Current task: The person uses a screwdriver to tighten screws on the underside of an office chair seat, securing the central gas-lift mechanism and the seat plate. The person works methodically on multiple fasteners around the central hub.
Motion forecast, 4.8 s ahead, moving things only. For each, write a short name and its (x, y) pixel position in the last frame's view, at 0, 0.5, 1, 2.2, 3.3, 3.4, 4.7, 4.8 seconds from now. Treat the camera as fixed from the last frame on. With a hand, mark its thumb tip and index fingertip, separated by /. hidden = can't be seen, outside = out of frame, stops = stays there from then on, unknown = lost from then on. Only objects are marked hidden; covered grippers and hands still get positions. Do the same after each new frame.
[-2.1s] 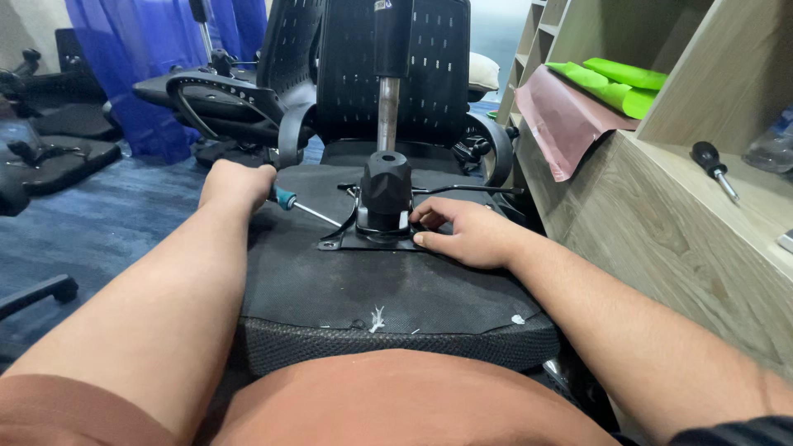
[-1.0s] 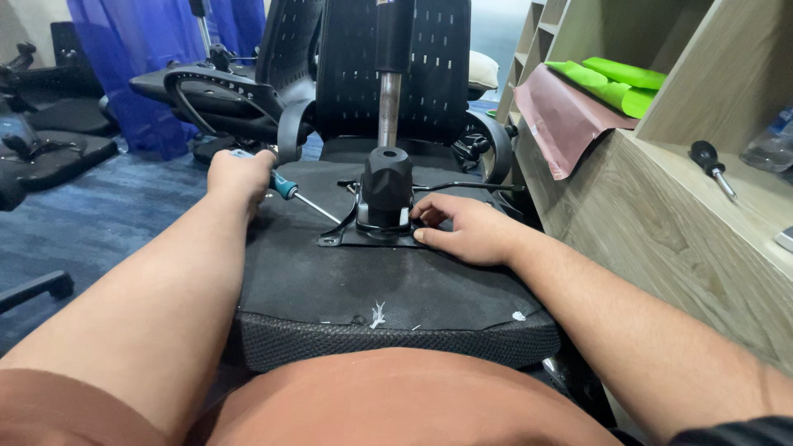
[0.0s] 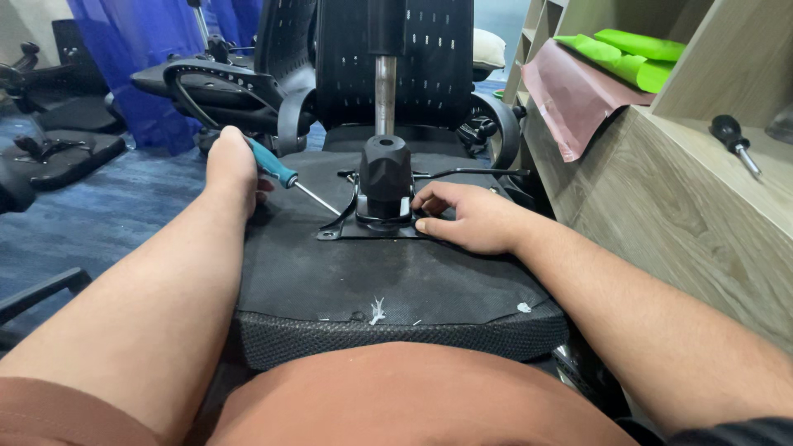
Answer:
left hand: (237, 133)/(259, 149) (244, 131)/(238, 138) (260, 141)/(242, 151) (268, 145)/(249, 155) (259, 154)/(243, 168) (255, 137)/(230, 143) (253, 120)/(234, 137) (251, 135)/(233, 139)

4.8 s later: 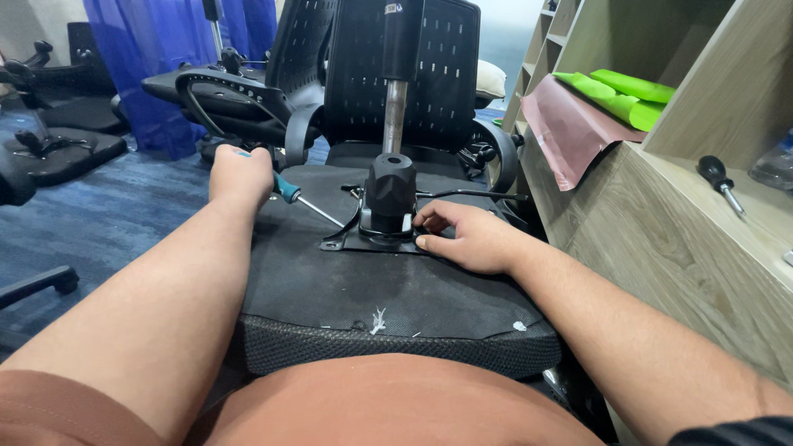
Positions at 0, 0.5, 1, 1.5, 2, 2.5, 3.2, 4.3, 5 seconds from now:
left hand: (260, 146)/(241, 149) (263, 145)/(244, 159) (241, 123)/(253, 135) (249, 130)/(245, 140) (255, 132)/(253, 149) (255, 133)/(235, 140) (245, 126)/(240, 136) (260, 136)/(241, 154) (264, 141)/(241, 145)

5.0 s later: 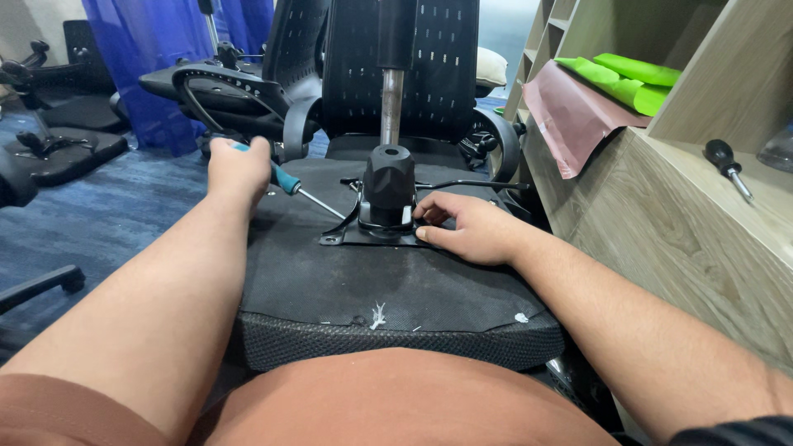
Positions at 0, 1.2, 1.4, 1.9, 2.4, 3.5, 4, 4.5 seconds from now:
teal-handled screwdriver: (286, 182) (287, 181) (286, 182) (287, 180) (287, 184) (291, 178) (289, 175) (292, 167)
left hand: (261, 137)/(239, 141) (262, 141)/(253, 150) (268, 144)/(246, 145) (266, 141)/(244, 144) (270, 145)/(235, 159) (261, 133)/(239, 134) (250, 133)/(243, 137) (271, 129)/(249, 115)

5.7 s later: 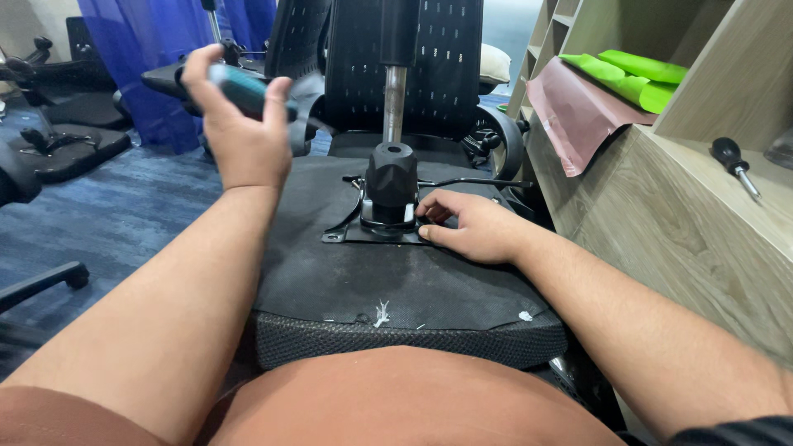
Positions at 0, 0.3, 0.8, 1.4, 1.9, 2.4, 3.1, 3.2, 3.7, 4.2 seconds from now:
teal-handled screwdriver: (263, 99) (342, 75) (449, 163) (491, 143) (494, 158) (495, 175) (507, 176) (507, 171) (502, 169) (506, 177)
left hand: (282, 85)/(218, 57) (353, 97)/(341, 70) (434, 175)/(465, 155) (436, 195)/(441, 167) (476, 223)/(473, 155) (465, 212)/(461, 217) (466, 215)/(462, 198) (464, 218)/(464, 197) (455, 235)/(467, 210) (445, 249)/(457, 224)
right hand: (424, 235)/(421, 215) (425, 236)/(421, 216) (430, 198)/(464, 124) (471, 152)/(479, 149) (489, 155)/(494, 156) (528, 135)/(513, 158) (531, 140)/(567, 123) (538, 138)/(572, 120) (521, 136)/(556, 109) (534, 138)/(570, 116)

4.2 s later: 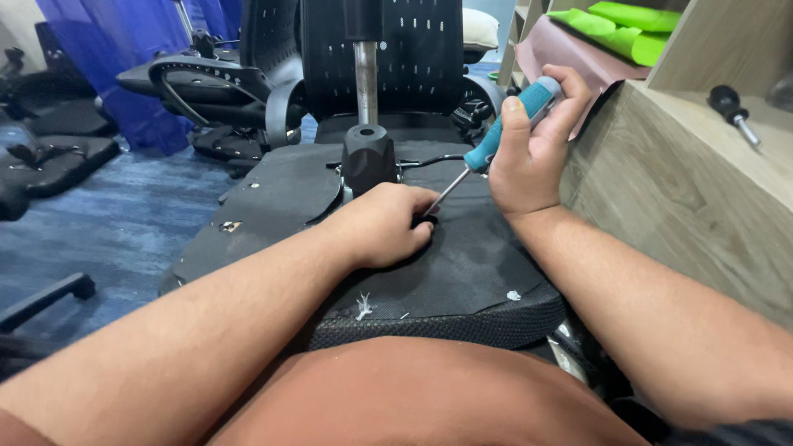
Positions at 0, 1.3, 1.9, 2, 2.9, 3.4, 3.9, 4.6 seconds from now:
teal-handled screwdriver: (486, 149) (502, 103) (480, 93) (471, 86) (377, 29) (385, 21) stops
left hand: (429, 231)/(441, 203) (390, 155)/(360, 107) (392, 164)/(374, 114) (392, 163)/(376, 112) (386, 165)/(362, 116) (383, 164)/(367, 114) (386, 160)/(369, 117) (385, 159)/(369, 120)
right hand: (510, 104)/(547, 75) (553, 83)/(577, 65) (528, 75)/(556, 49) (515, 64)/(546, 35) outside outside outside outside

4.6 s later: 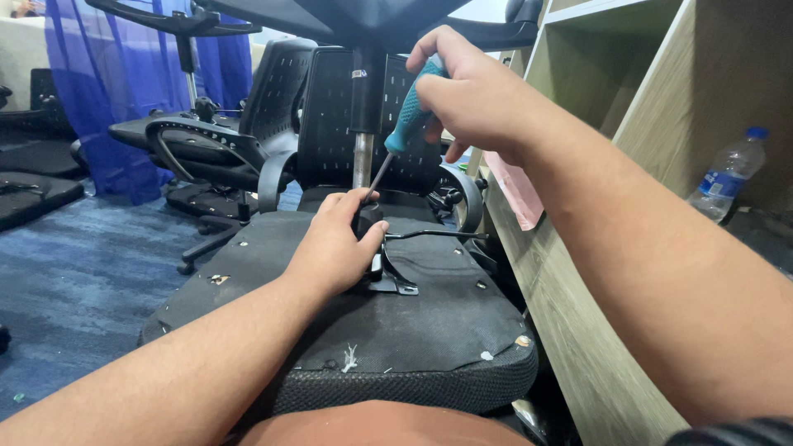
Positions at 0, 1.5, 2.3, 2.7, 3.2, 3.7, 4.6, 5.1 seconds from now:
right hand: (424, 92)/(419, 73) (398, 73)/(414, 73) (410, 86)/(412, 70) (402, 79)/(415, 73) (395, 74)/(413, 67) (407, 83)/(408, 69) (412, 77)/(411, 68) (401, 87)/(416, 72)

